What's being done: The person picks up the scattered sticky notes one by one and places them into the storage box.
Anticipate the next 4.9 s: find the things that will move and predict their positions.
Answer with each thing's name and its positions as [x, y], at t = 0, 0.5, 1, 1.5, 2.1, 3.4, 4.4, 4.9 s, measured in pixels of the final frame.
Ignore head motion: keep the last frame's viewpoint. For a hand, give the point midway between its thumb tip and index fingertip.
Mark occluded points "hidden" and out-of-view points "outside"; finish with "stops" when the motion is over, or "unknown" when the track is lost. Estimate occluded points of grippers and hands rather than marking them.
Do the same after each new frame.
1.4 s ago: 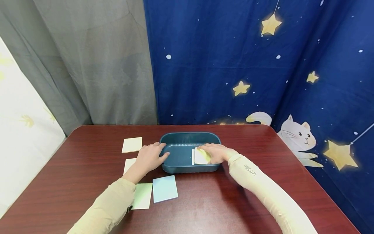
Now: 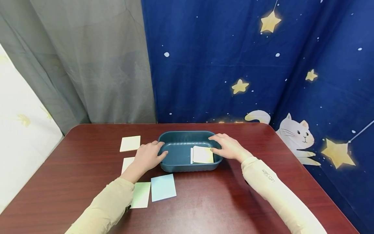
right hand: [206, 145] [209, 148] [209, 152] stops

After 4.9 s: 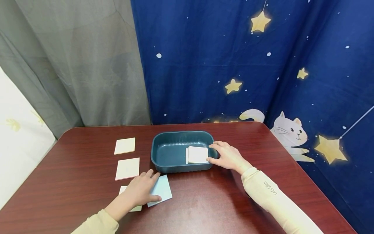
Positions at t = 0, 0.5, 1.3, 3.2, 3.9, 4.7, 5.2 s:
blue sticky note pad: [160, 190] [160, 193] [160, 185] [169, 149] [171, 152] [173, 155] [173, 155]
left hand: [157, 187] [158, 183] [160, 173] [168, 139] [171, 142] [172, 146] [169, 147]

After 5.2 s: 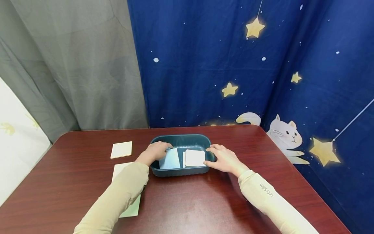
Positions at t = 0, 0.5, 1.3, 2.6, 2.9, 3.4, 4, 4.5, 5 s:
left hand: [167, 150] [167, 152] [169, 152] [172, 153] [170, 157] [168, 160] [161, 165] [154, 171] [146, 175]

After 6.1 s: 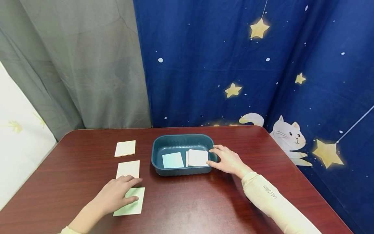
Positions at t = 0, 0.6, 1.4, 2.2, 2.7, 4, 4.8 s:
left hand: [136, 190] [134, 193] [135, 200] [134, 199] [130, 202] [131, 196] [132, 185]

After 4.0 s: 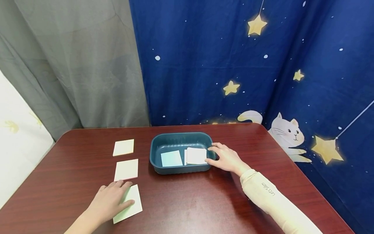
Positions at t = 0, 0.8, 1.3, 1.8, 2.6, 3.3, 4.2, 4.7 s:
green sticky note pad: [127, 203] [130, 197] [133, 185] [141, 174] [156, 155] [166, 146] [166, 148] [166, 154]
left hand: [129, 195] [131, 184] [134, 173] [142, 161] [155, 143] [166, 135] [166, 138] [166, 144]

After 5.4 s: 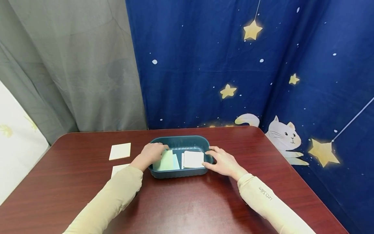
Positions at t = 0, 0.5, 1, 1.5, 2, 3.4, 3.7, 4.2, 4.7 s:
left hand: [162, 152] [162, 153] [161, 156] [161, 156] [162, 154] [150, 158] [144, 159] [134, 161] [125, 165]

